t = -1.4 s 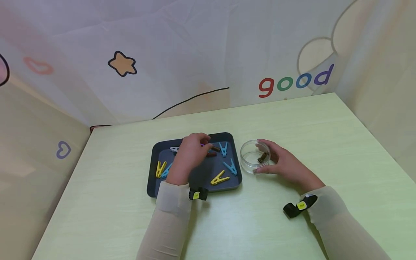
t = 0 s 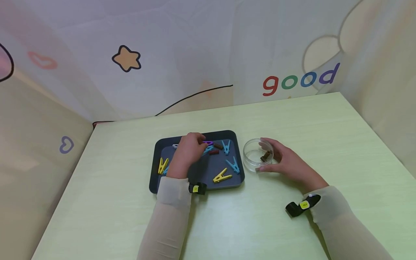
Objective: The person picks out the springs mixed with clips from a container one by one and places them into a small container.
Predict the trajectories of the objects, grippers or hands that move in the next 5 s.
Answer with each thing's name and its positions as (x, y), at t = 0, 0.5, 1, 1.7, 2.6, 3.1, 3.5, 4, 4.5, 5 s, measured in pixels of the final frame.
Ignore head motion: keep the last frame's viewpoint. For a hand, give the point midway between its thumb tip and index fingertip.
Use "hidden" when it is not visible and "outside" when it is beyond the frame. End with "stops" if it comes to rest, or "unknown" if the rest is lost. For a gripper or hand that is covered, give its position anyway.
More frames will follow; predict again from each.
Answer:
red spring: hidden hidden hidden hidden hidden (199, 159) (199, 160) (199, 157) (200, 153) (204, 146)
left hand: (209, 141) (206, 141) (204, 141) (205, 145) (202, 156) (203, 157) (201, 158) (200, 157) (202, 153) (206, 144)

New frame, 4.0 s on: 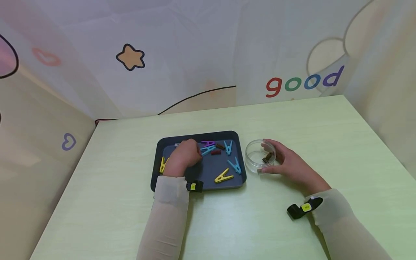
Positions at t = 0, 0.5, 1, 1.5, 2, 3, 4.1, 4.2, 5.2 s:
red spring: (201, 157) (201, 153) (206, 146) (205, 144) (209, 143) (219, 142) (228, 144) (230, 143) (238, 145)
left hand: (202, 157) (203, 153) (208, 144) (209, 141) (211, 140) (221, 140) (230, 143) (230, 143) (238, 145)

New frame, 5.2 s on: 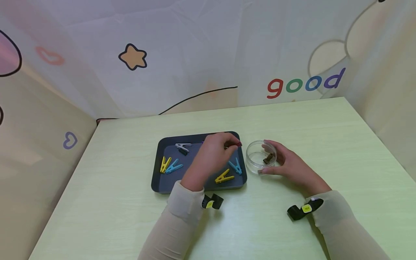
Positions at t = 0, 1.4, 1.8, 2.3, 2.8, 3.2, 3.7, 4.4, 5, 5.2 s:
red spring: (239, 145) (248, 146) (250, 147) (252, 148) (253, 150) (255, 151) (256, 153) (258, 156) (258, 157) (252, 167)
left hand: (239, 145) (247, 147) (249, 147) (250, 147) (250, 147) (252, 149) (254, 151) stops

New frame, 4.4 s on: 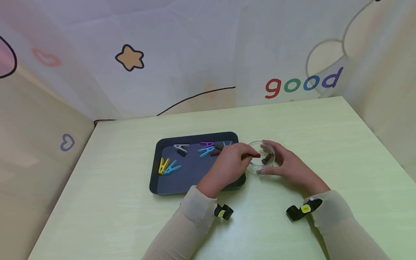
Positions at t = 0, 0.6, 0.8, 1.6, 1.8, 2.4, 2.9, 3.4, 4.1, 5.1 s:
red spring: (257, 156) (256, 157) (250, 168) stops
left hand: (255, 155) (254, 156) (254, 154) (253, 152) (253, 152) (248, 148) (242, 143) (237, 141) (228, 138) (216, 136)

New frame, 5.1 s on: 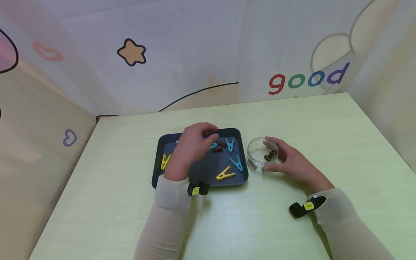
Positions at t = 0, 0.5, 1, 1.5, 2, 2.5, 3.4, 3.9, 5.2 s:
left hand: (219, 133) (212, 130) (203, 134) (199, 138) (195, 141) (193, 144) (191, 146) (190, 145) (185, 146)

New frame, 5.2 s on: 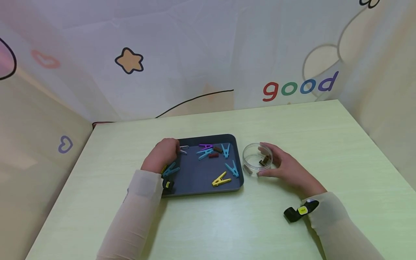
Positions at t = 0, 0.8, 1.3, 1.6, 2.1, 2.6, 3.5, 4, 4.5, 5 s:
black spring: hidden hidden hidden hidden (182, 146) (186, 144) (197, 144) (204, 145) (210, 146) (215, 146)
left hand: (182, 151) (178, 151) (179, 150) (181, 148) (185, 145) (189, 145) (200, 144) (209, 146) (213, 145) (218, 145)

